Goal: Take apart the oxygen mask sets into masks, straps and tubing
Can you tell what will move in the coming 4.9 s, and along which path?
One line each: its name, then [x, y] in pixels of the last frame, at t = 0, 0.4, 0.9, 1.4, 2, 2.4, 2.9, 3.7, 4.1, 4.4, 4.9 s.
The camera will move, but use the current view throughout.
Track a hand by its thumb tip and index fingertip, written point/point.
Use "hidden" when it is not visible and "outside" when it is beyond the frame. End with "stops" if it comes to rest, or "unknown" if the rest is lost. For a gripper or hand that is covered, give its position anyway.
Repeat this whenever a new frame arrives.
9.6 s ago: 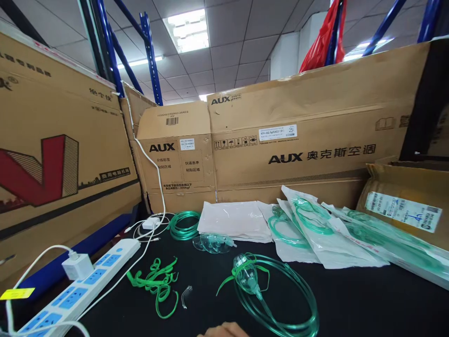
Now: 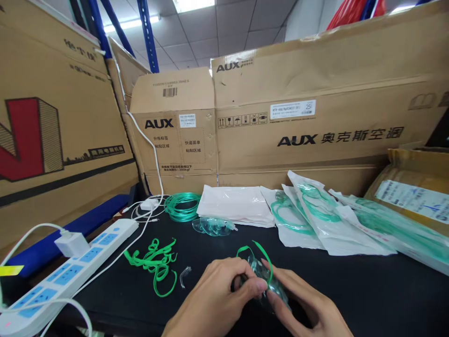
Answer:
clear green oxygen mask: [265, 284] [277, 274] [285, 270] [281, 273] [277, 276] [282, 276] [289, 274] [287, 272] [282, 276] [292, 273] [289, 271]
green elastic strap: [261, 254] [255, 267] [253, 258] [253, 262] [252, 258] [254, 269] [247, 264] [247, 262] [247, 252] [248, 269] [158, 227]
left hand: [262, 279]/[256, 295] [245, 269]/[242, 281] [249, 278]/[248, 286] [258, 279]/[263, 271] [255, 277]/[260, 286] [251, 281]/[255, 292] [232, 259]/[241, 264] [243, 263]/[247, 264] [261, 279]/[265, 288] [264, 295]/[265, 304] [158, 228]/[157, 234]
right hand: [270, 286]/[258, 261] [281, 277]/[274, 253] [286, 277]/[284, 250] unknown

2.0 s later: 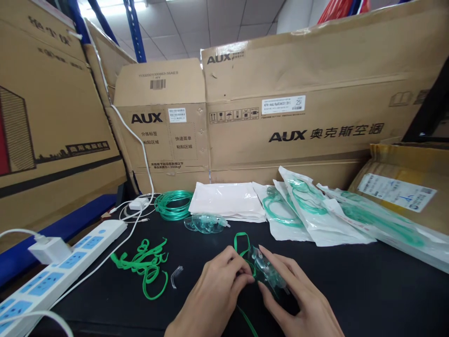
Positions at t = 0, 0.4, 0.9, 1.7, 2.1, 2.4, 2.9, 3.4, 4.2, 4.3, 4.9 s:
clear green oxygen mask: [268, 270] [273, 270] [280, 267] [277, 265] [273, 270] [282, 266] [280, 264] [279, 266] [264, 274] [266, 289] [241, 266]
green elastic strap: [243, 255] [245, 266] [236, 262] [237, 259] [236, 249] [238, 265] [148, 226] [146, 252] [134, 258] stops
left hand: [247, 272]/[252, 281] [243, 277]/[247, 287] [224, 256]/[233, 260] [235, 259]/[239, 260] [253, 274]/[257, 283] [256, 289]/[256, 298] [146, 228]/[145, 235] [156, 251]/[159, 236] [198, 261]/[198, 252] [222, 263]/[219, 269] [240, 252]/[243, 261]
right hand: [268, 279]/[259, 247] [274, 275]/[265, 247] [272, 270]/[272, 243] [271, 268]/[272, 243] [268, 276]/[265, 248] [281, 273]/[275, 245] [276, 267]/[274, 243] [273, 267]/[271, 242] [259, 280]/[257, 251] [259, 282]/[251, 260] [249, 282]/[245, 244]

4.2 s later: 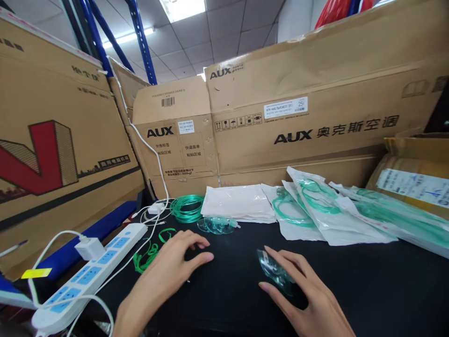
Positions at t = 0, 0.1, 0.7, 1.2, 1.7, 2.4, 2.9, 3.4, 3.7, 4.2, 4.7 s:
clear green oxygen mask: [275, 271] [278, 286] [252, 263] [264, 262] [264, 270] [272, 266] [271, 266] [268, 274] [259, 269] [257, 270] [254, 271]
small metal nose clip: hidden hidden [246, 246] [255, 262] [257, 266] [263, 255] [264, 256] [256, 264] [246, 262] [239, 256] [189, 275]
left hand: [213, 259]/[212, 251] [235, 260]/[232, 267] [250, 250]/[254, 259] [253, 257]/[259, 259] [255, 265]/[256, 260] [260, 260]/[265, 265] [262, 259]/[266, 263] [259, 270]/[266, 256] [252, 275]/[256, 256] [245, 265]/[248, 245] [200, 280]/[197, 280]
right hand: [270, 277]/[267, 250] [271, 279]/[262, 258] [261, 279]/[255, 243] [259, 266]/[255, 245] [259, 265]/[253, 248] [267, 261]/[260, 245] [268, 262]/[261, 247] [261, 265]/[252, 251] [257, 274]/[254, 254] unknown

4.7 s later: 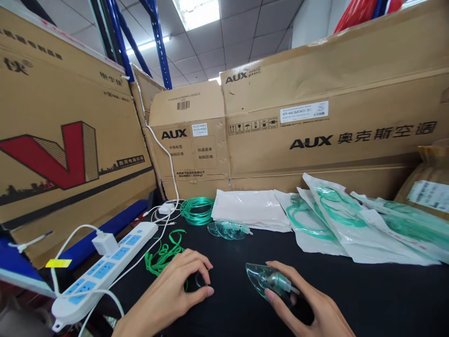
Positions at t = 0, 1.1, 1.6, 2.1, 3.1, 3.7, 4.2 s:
clear green oxygen mask: [269, 282] [249, 229] [237, 228] [237, 227] [236, 231] [236, 231] hidden
white and clear mask pouch: [414, 221] [414, 221] [414, 221] [414, 221] outside [257, 203] [242, 226]
left hand: [211, 286]/[207, 285] [231, 225]/[234, 220] [230, 226]/[234, 221] [230, 225]/[234, 215] [265, 275]/[272, 268] [255, 200]/[267, 198] [236, 213]/[229, 204]
right hand: [270, 291]/[265, 265] [264, 235]/[261, 221] [245, 234]/[241, 222] [247, 231]/[242, 216] outside [286, 225]/[258, 196] unknown

